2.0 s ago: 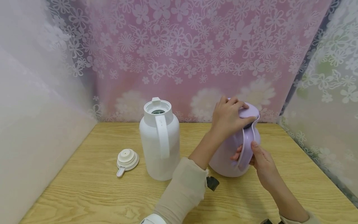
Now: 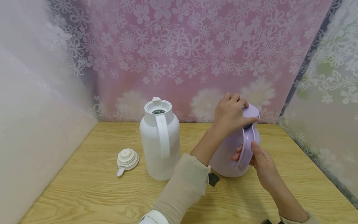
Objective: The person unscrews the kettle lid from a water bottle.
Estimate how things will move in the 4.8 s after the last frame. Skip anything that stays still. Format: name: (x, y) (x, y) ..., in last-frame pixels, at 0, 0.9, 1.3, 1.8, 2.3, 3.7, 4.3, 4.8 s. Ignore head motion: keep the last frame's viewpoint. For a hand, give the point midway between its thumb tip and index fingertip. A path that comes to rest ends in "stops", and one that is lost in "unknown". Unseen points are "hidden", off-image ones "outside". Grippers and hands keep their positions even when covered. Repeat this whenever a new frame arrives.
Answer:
left hand: (255, 115) (244, 113) (249, 115) (245, 108) (239, 109) (251, 115) (255, 115) (248, 111)

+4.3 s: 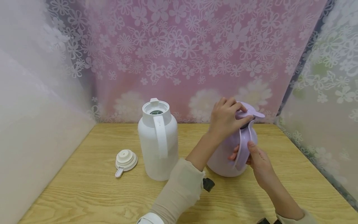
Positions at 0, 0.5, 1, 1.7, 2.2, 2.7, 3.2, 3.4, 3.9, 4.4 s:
purple kettle lid: (243, 112) (242, 113) (242, 112) (242, 111) (241, 111) (241, 110) (240, 102) (238, 99) (227, 100) (219, 105)
left hand: (251, 115) (244, 111) (249, 112) (245, 108) (244, 108) (245, 106) (244, 97) (242, 96) (232, 96) (224, 102)

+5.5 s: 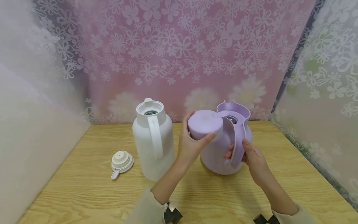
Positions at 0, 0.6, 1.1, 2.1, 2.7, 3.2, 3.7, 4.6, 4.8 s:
purple kettle lid: (205, 124) (199, 139) (196, 149) (197, 160) (195, 164) (196, 165) (197, 170) (193, 173) (192, 173)
left hand: (208, 122) (201, 135) (198, 146) (197, 154) (201, 157) (206, 161) (209, 169) (205, 174) (205, 175)

